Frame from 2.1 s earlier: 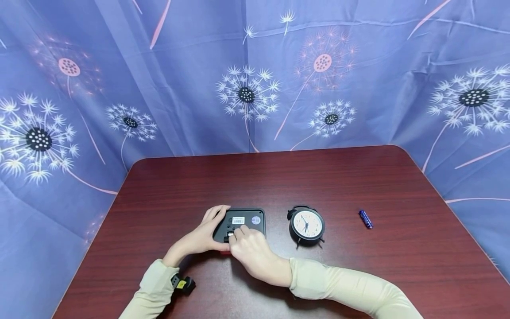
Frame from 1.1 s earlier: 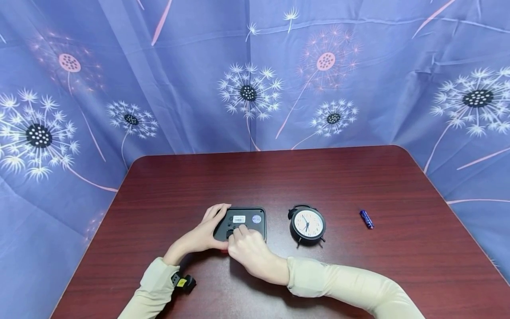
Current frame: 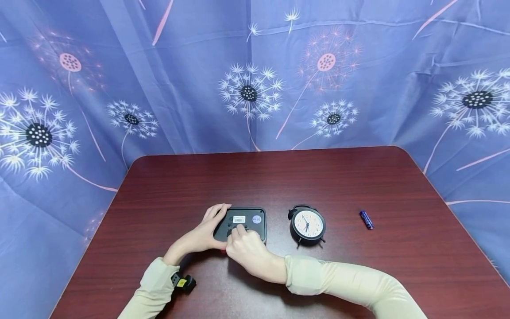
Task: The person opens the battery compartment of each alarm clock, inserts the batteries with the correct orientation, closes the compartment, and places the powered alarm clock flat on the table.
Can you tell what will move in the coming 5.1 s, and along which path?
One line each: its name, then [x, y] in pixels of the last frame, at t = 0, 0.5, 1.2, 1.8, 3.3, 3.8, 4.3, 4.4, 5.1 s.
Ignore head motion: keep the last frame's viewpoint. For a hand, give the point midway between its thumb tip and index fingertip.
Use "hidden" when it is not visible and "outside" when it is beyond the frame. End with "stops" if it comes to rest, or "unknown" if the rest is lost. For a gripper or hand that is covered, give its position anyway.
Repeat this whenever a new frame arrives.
right hand: [234, 242] [241, 238] [249, 235] [249, 234] [247, 232] [248, 232] [248, 232] [248, 232] [247, 226]

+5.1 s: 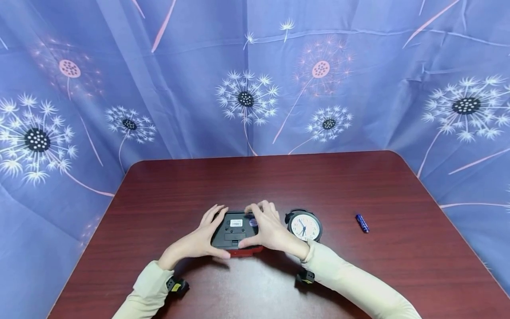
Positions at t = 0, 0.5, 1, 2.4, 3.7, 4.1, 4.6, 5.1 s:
red rectangular alarm clock: [236, 233] [234, 233] [234, 233] [232, 233] [231, 224] [232, 221] [234, 219] [236, 219]
black battery cover: [234, 237] [235, 236] [234, 237] [233, 236] [231, 228] [229, 225] stops
left hand: [232, 229] [222, 231] [222, 232] [221, 233] [219, 225] [218, 224] [222, 224] [226, 226]
right hand: [244, 229] [257, 230] [257, 231] [255, 230] [257, 217] [254, 217] [244, 227] [242, 230]

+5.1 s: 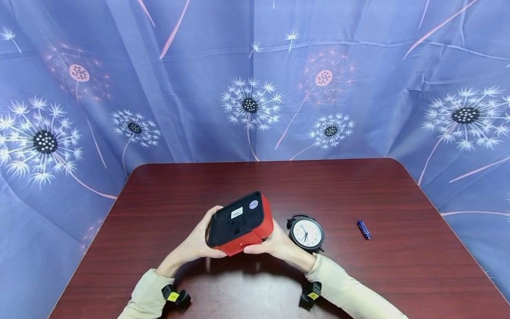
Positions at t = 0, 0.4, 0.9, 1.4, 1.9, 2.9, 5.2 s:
red rectangular alarm clock: [239, 222] [241, 224] [243, 227] [245, 226] [250, 225] [242, 230] [234, 225]
left hand: [229, 229] [232, 233] [235, 237] [240, 238] [243, 239] [242, 233] [221, 212]
right hand: [245, 234] [248, 232] [251, 231] [253, 227] [255, 224] [250, 224] [251, 232]

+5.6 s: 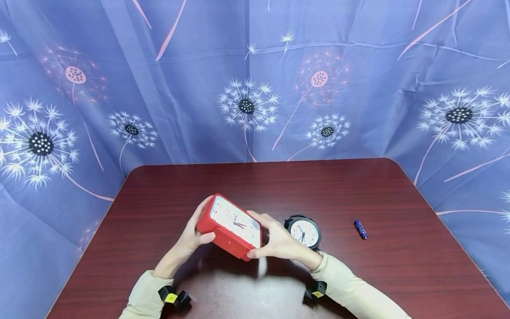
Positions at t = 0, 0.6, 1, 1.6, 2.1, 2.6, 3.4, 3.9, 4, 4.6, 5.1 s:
red rectangular alarm clock: [230, 227] [230, 228] [231, 230] [231, 233] [232, 233] [231, 235] [232, 238] [233, 241] stops
left hand: [218, 213] [215, 218] [216, 218] [217, 223] [217, 224] [216, 229] [218, 235] [218, 238] stops

